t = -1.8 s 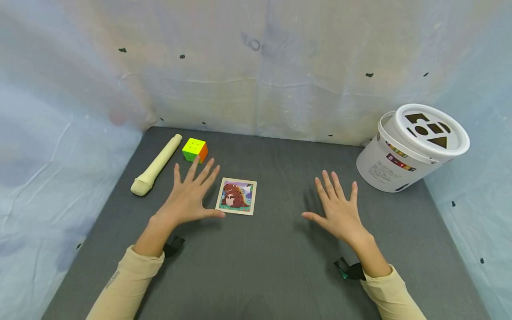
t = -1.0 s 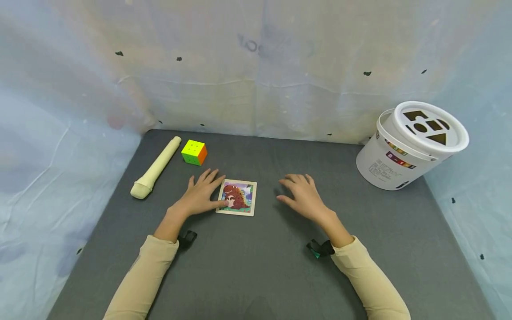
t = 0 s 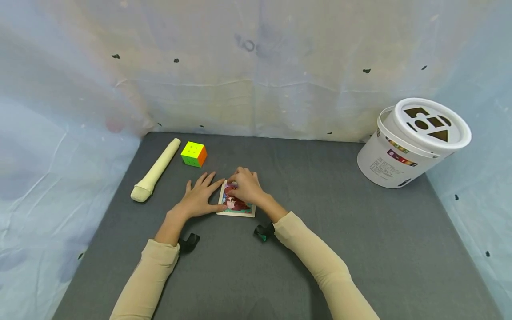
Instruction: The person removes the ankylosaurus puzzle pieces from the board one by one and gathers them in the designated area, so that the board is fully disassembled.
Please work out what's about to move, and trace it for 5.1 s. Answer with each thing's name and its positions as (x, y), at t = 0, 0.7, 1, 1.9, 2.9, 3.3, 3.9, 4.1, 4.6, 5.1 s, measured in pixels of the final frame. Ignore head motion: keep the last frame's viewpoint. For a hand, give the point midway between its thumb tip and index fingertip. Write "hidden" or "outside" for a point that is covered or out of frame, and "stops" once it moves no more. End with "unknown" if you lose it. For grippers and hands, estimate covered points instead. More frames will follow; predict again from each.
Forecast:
pink and brown corner puzzle piece: (229, 188) (229, 188) (229, 186) (261, 184) (265, 187) hidden hidden hidden hidden hidden
right hand: (223, 189) (222, 188) (222, 188) (255, 181) (257, 188) (243, 186) (227, 192) stops

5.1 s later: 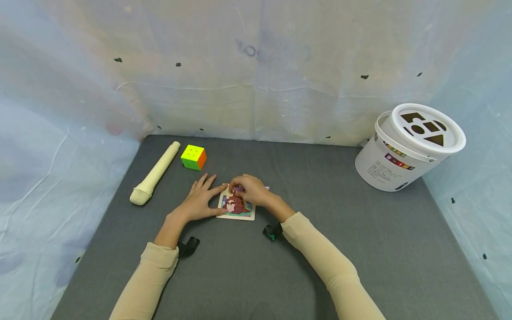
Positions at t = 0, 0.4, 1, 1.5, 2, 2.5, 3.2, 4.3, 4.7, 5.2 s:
pink edge puzzle piece with dinosaur back: (238, 189) (238, 190) (244, 191) (276, 190) (279, 191) (279, 193) hidden hidden (281, 192) (281, 192)
purple, white and green corner puzzle piece: (249, 193) (249, 193) (249, 193) (249, 193) (249, 193) (249, 193) (248, 193) (266, 183) (290, 188) (294, 192)
right hand: (229, 193) (230, 193) (235, 191) (268, 187) (274, 190) (271, 191) (240, 199) (258, 184) (283, 186) (289, 191)

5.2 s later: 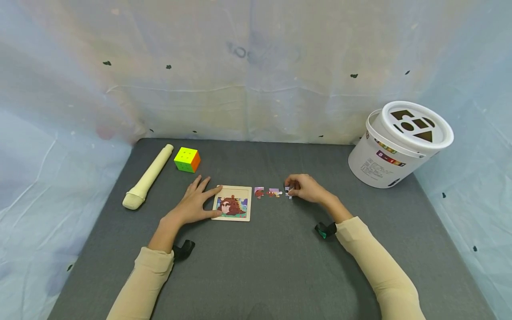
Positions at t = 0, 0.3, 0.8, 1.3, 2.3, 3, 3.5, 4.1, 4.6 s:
blue edge puzzle piece with dinosaur head: (222, 203) (222, 203) (222, 203) (222, 203) (222, 202) (224, 201) (251, 202) (258, 205) (258, 205)
right hand: (283, 191) (283, 192) (283, 192) (235, 193) (217, 201) (218, 197) (246, 199) (253, 205) (253, 205)

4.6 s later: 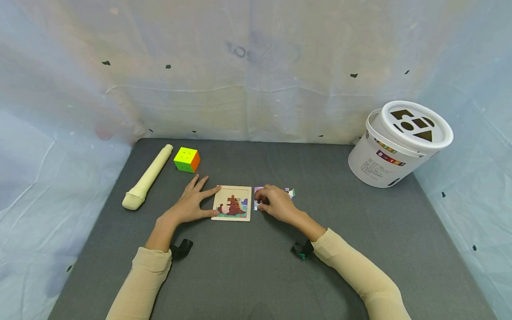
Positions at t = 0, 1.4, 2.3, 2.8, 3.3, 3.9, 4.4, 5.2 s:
brown dinosaur body puzzle piece: (232, 202) (232, 202) (233, 199) (250, 193) (275, 204) (275, 203) (275, 204) hidden
right hand: (253, 205) (224, 203) (226, 202) (241, 192) (268, 201) (268, 205) (268, 207) (255, 203)

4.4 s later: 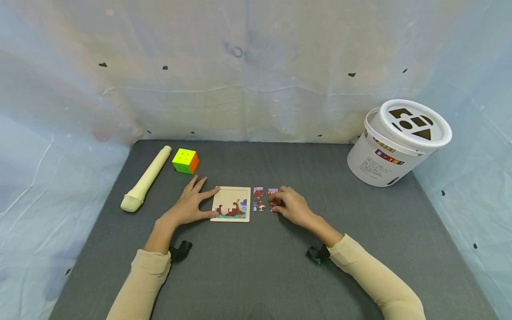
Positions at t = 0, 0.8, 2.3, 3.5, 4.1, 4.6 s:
purple and blue edge puzzle piece: (242, 204) (242, 204) (243, 203) (290, 206) stops
right hand: (267, 208) (254, 203) (234, 206) (284, 207) stops

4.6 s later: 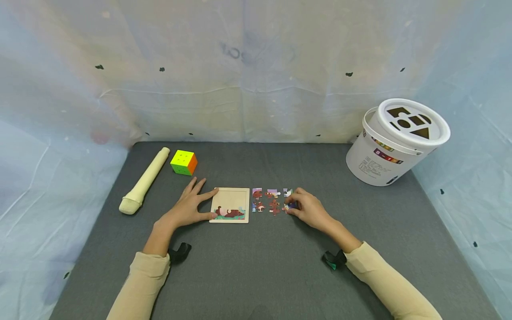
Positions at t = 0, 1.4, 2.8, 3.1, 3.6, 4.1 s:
green corner puzzle piece with dinosaur face: (219, 213) (218, 213) (218, 214) (219, 214) (242, 223) (256, 222)
right hand: (282, 209) (210, 214) (211, 212) (213, 212) (235, 220) (249, 222)

